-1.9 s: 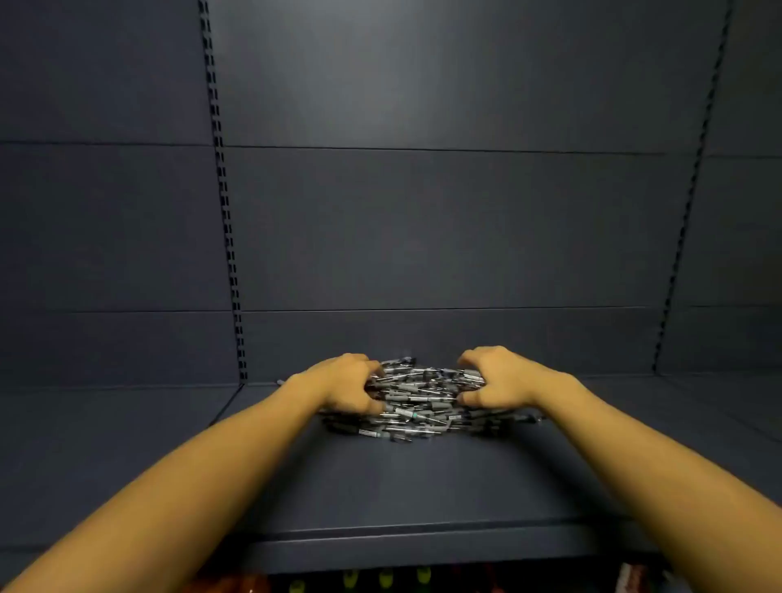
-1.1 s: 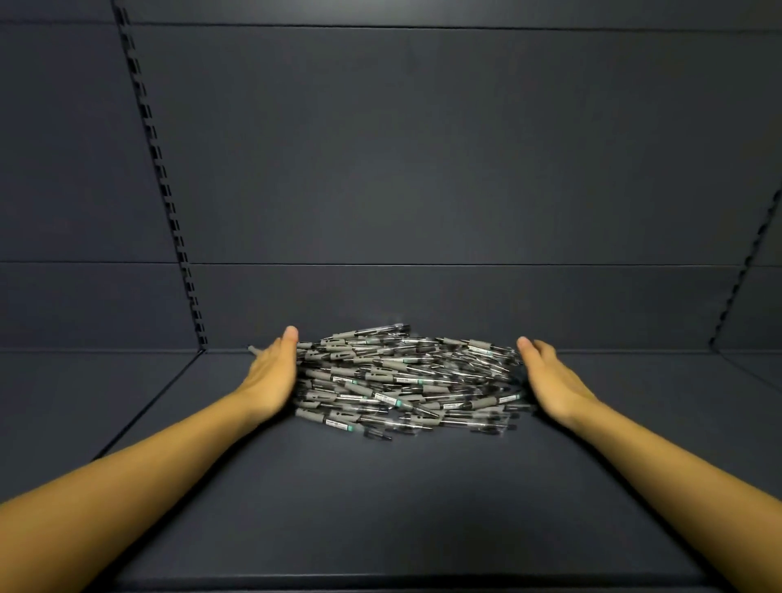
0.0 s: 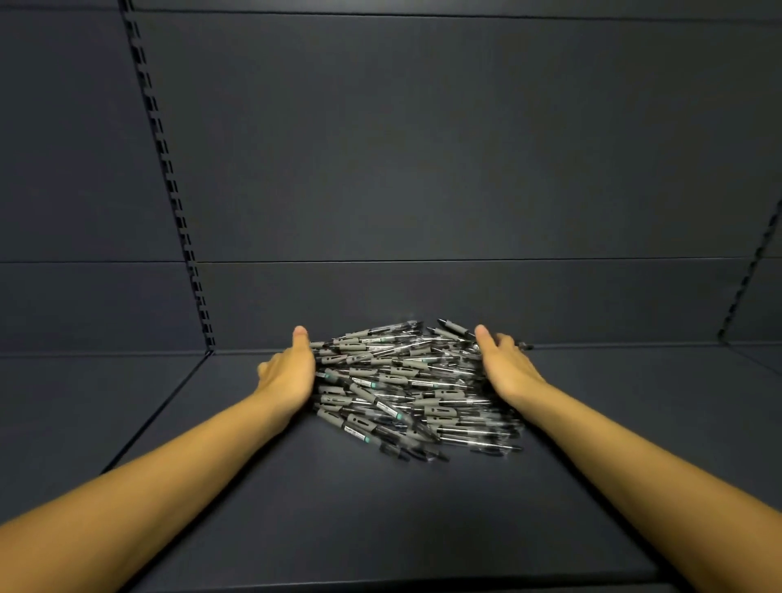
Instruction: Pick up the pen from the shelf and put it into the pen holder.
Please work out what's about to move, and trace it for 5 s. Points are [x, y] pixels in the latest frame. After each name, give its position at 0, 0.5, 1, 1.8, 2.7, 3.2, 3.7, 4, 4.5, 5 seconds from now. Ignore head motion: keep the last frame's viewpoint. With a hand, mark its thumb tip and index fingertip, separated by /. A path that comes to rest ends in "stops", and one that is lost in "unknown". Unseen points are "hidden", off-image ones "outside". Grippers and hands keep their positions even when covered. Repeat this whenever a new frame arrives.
pile of grey pens: [409, 390] [414, 382] [416, 376] [444, 378] [415, 365] [415, 365] [415, 365] [415, 365] hidden hidden
bunch of grey pens: hidden hidden hidden [386, 367] [350, 317] [261, 330] outside outside outside outside
left hand: [302, 328]/[296, 349] [393, 441]/[374, 342] [389, 422]/[389, 341] [363, 396]/[359, 375] [334, 336]/[330, 320] [248, 352]/[246, 337] outside outside outside outside
right hand: [479, 325]/[496, 333] [440, 452]/[461, 354] [462, 406]/[471, 323] [517, 358]/[522, 308] [500, 337]/[494, 312] [401, 330]/[402, 308] [176, 348]/[198, 312] outside outside outside

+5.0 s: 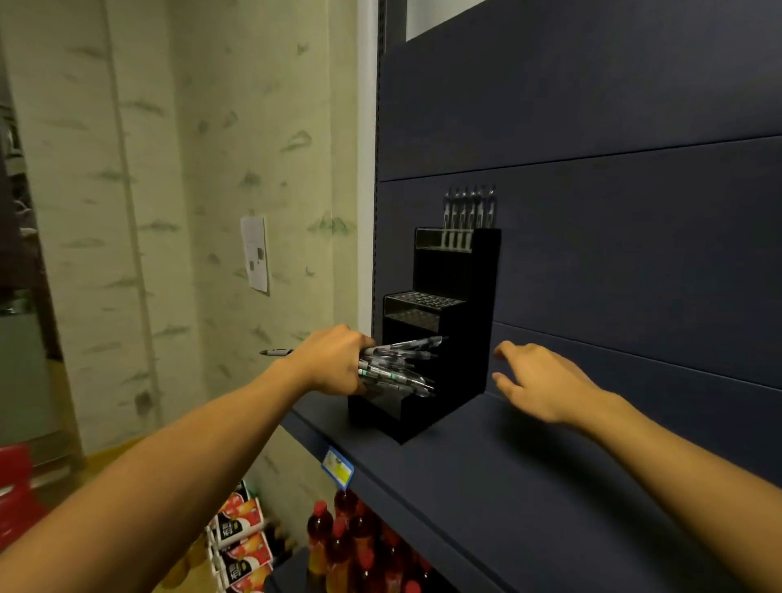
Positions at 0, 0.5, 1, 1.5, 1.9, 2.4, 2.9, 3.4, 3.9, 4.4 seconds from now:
bunch of grey pens: [375, 366] [350, 345] [351, 336] [370, 275] [387, 265] [398, 264] stops
grey click pen: hidden hidden [381, 325] [395, 259] [411, 249] [420, 245] [423, 207] [441, 194] [436, 216] [418, 214]
left hand: [367, 383]/[363, 369] [340, 358]/[335, 345] [340, 348]/[340, 337] [361, 289]/[357, 280] [383, 280]/[379, 271] [396, 277]/[391, 268] stops
right hand: [494, 372]/[498, 352] [463, 357]/[479, 338] [443, 361]/[465, 342] [471, 319]/[493, 302] [446, 268]/[460, 259] [429, 246]/[435, 239] [437, 184]/[439, 192] [439, 170]/[450, 175] [431, 198]/[442, 204] [412, 216]/[423, 218]

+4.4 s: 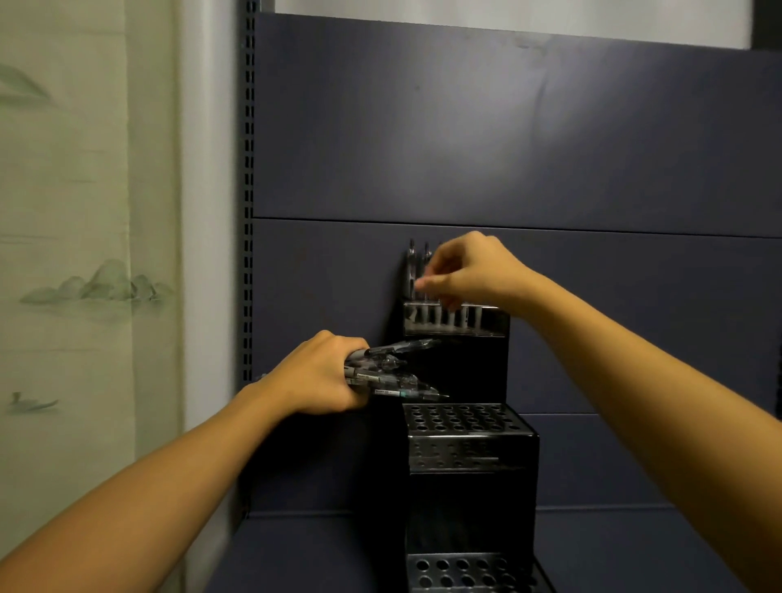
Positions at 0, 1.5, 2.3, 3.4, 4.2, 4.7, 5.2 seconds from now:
bunch of grey pens: [364, 370] [366, 376] [363, 377] [366, 377] [359, 380] stops
grey click pen: hidden [462, 255] [430, 270] [429, 281] stops
grey click pen: hidden hidden hidden hidden [405, 334] [464, 231] [452, 251]
left hand: [362, 394]/[358, 381] [368, 405]/[361, 392] [367, 405]/[358, 393] [370, 405]/[359, 393] [361, 413]/[361, 396] [360, 418]/[356, 403] [357, 416]/[351, 401]
right hand: [414, 284]/[429, 287] [478, 217]/[477, 227] [428, 242]/[438, 246] [411, 286]/[435, 306] [433, 323]/[450, 336] [487, 205]/[487, 200] [456, 225]/[461, 225]

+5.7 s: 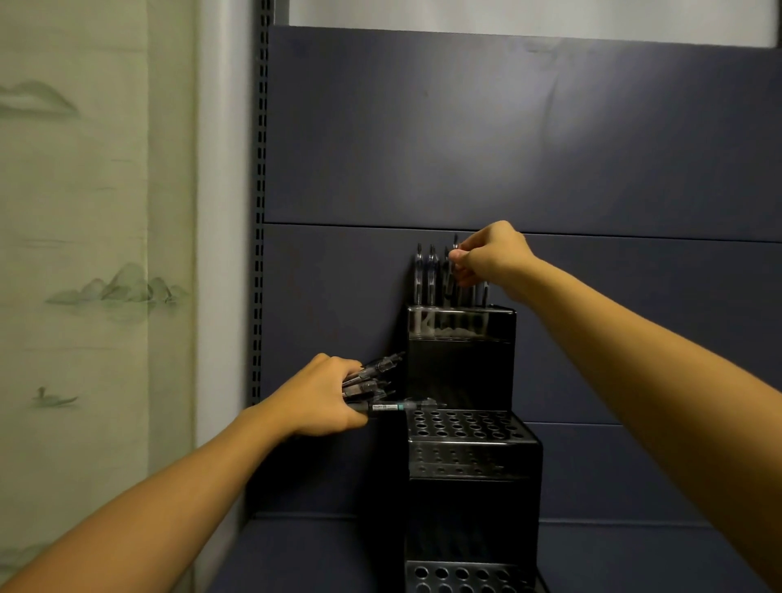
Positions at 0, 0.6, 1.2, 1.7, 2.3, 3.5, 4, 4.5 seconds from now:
bunch of grey pens: [359, 386] [363, 382] [366, 358] [376, 359] [379, 318] [370, 342] stops
grey click pen: [390, 406] [395, 401] [405, 376] [411, 371] [425, 305] [473, 254] stops
left hand: [360, 417]/[356, 404] [366, 413]/[361, 400] [376, 396]/[368, 385] [387, 396]/[379, 385] [406, 341]/[390, 333] [392, 339]/[386, 343] stops
right hand: [452, 254]/[456, 258] [447, 266]/[457, 275] [441, 386]/[426, 361] [442, 373]/[433, 356] [447, 298]/[445, 288] [463, 226]/[479, 234] [454, 226]/[472, 235] [454, 226]/[471, 233]

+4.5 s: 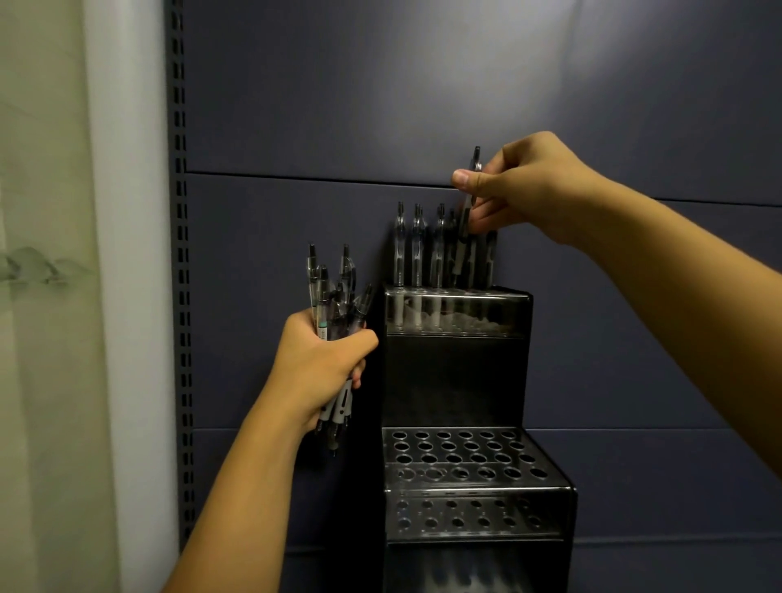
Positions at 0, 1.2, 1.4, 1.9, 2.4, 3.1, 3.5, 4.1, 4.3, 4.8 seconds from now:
bunch of grey pens: [336, 340] [332, 341] [335, 341] [340, 341] [342, 351] [332, 353] [329, 354] stops
grey click pen: [467, 216] [455, 265] stops
grey click pen: hidden hidden hidden [323, 302] [332, 260] [497, 207] [479, 246] [472, 266] stops
grey click pen: hidden hidden hidden hidden hidden hidden hidden hidden [356, 319] [356, 298]
left hand: [367, 338]/[359, 339] [366, 339]/[357, 342] [369, 341]/[358, 344] [372, 348]/[361, 350] [372, 352]/[360, 358] [361, 347]/[350, 347] [361, 347]/[351, 345] [358, 343]/[350, 345] [368, 348]/[354, 354] [371, 334]/[385, 329]
right hand: [450, 177]/[471, 188] [458, 176]/[486, 206] [428, 190]/[445, 205] [334, 269]/[319, 263] [345, 216]/[351, 225] [496, 160]/[513, 176] [473, 205]/[488, 220] [436, 218]/[455, 217] [348, 257]/[380, 277] [355, 254]/[375, 273]

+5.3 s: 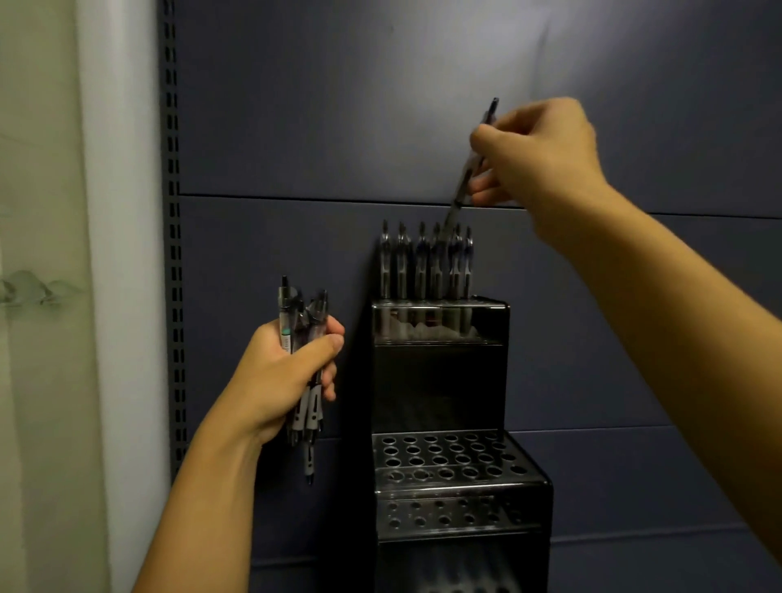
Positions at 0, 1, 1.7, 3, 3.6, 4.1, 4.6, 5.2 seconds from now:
bunch of grey pens: [304, 364] [319, 369] [318, 377] [319, 375] [310, 370] [315, 371] [316, 371] [316, 377]
grey click pen: [472, 165] [467, 276] hidden hidden [468, 279] hidden hidden hidden
grey click pen: hidden hidden [312, 342] [314, 308] [407, 211] [383, 271] [382, 292] hidden
grey click pen: hidden hidden hidden hidden hidden hidden [310, 335] [324, 295]
left hand: [338, 338]/[342, 337] [362, 335]/[349, 354] [360, 342]/[348, 360] [363, 337]/[346, 356] [353, 332]/[340, 351] [356, 335]/[344, 353] [358, 335]/[339, 357] [362, 342]/[343, 358]
right hand: [479, 145]/[477, 163] [465, 257]/[479, 267] [316, 333]/[330, 317] [329, 288]/[318, 282] [406, 183]/[424, 192] [384, 248]/[403, 262] [356, 222]/[390, 247] [324, 256]/[342, 263]

